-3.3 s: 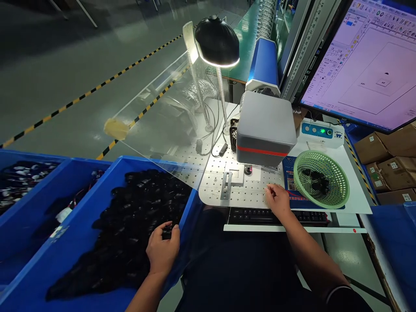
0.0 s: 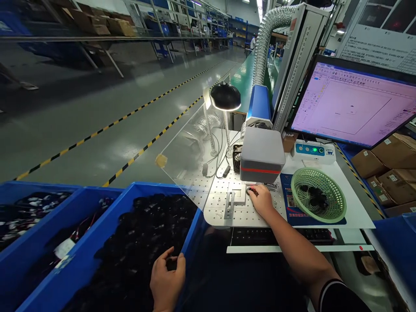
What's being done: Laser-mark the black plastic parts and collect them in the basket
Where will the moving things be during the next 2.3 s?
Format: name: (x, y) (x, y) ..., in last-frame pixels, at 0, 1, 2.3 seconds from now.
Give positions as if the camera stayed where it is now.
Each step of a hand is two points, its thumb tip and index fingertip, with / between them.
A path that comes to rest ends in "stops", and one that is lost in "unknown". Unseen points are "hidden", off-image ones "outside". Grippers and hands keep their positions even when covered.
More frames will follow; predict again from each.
right hand: (250, 191)/(249, 190) (251, 192)/(250, 190) (260, 244)/(255, 242)

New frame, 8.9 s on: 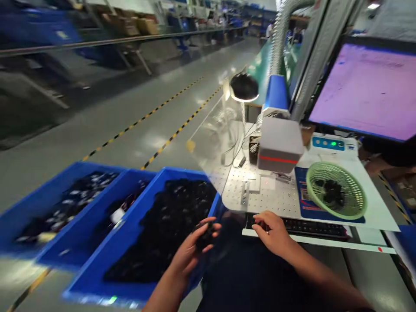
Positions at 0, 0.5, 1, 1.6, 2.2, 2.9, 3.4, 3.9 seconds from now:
small black plastic part: hidden (243, 240) (263, 187) (262, 181) stops
handful of black plastic parts: (205, 237) (236, 251) (196, 229) (193, 238) stops
left hand: (206, 225)/(211, 221) (242, 236)/(251, 236) (209, 218)/(207, 223) (204, 229)/(197, 233) stops
right hand: (255, 226)/(252, 221) (248, 242)/(240, 235) (264, 188)/(265, 191) (264, 185)/(264, 181) (264, 182)/(263, 181) (263, 182)/(264, 180) (265, 184)/(266, 180) (276, 223)/(272, 221)

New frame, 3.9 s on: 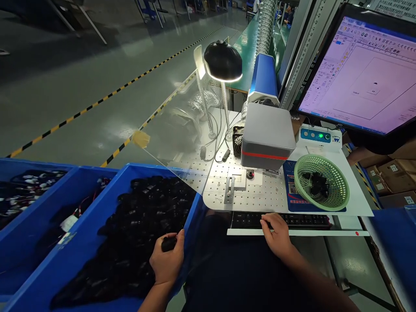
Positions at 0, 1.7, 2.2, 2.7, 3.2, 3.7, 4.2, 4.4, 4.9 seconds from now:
small black plastic part: (250, 174) (250, 174) (250, 174) (251, 175) (304, 177) hidden hidden hidden hidden
small black plastic part: hidden hidden hidden hidden hidden (229, 235) (242, 205) (253, 184) (249, 177)
handful of black plastic parts: (168, 244) hidden hidden (182, 245) (212, 254) (225, 249) (209, 243) (168, 231) (156, 241)
right hand: (264, 221)/(260, 219) (264, 192)/(262, 193) (256, 183)/(255, 178) (251, 178)/(250, 177) (302, 179)/(305, 175) (235, 241)/(232, 238) (247, 207)/(246, 208) (255, 185)/(254, 186) (250, 178)/(250, 176)

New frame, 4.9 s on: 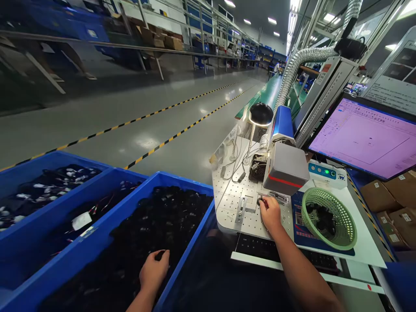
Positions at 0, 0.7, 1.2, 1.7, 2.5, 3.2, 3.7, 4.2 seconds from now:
left hand: (167, 252)/(164, 254) (171, 249)/(164, 253) (172, 249)/(163, 253) (172, 249)/(164, 253) (182, 248)/(172, 246) (182, 245)/(170, 246) (184, 249)/(174, 246) unknown
right hand: (261, 201)/(260, 200) (260, 201)/(261, 199) (261, 201)/(261, 200) (261, 201)/(262, 199) (270, 259)/(263, 254) (268, 257)/(262, 252) (278, 222)/(274, 220) (276, 217)/(272, 216)

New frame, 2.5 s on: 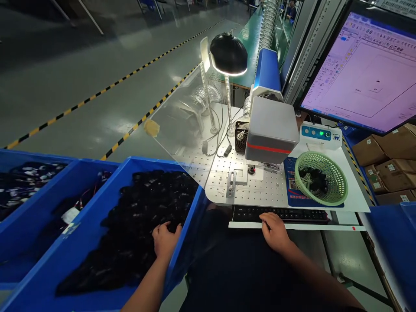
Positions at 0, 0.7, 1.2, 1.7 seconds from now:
right hand: (265, 222)/(258, 219) (263, 221)/(257, 218) (271, 190)/(267, 189) (269, 185)/(265, 186)

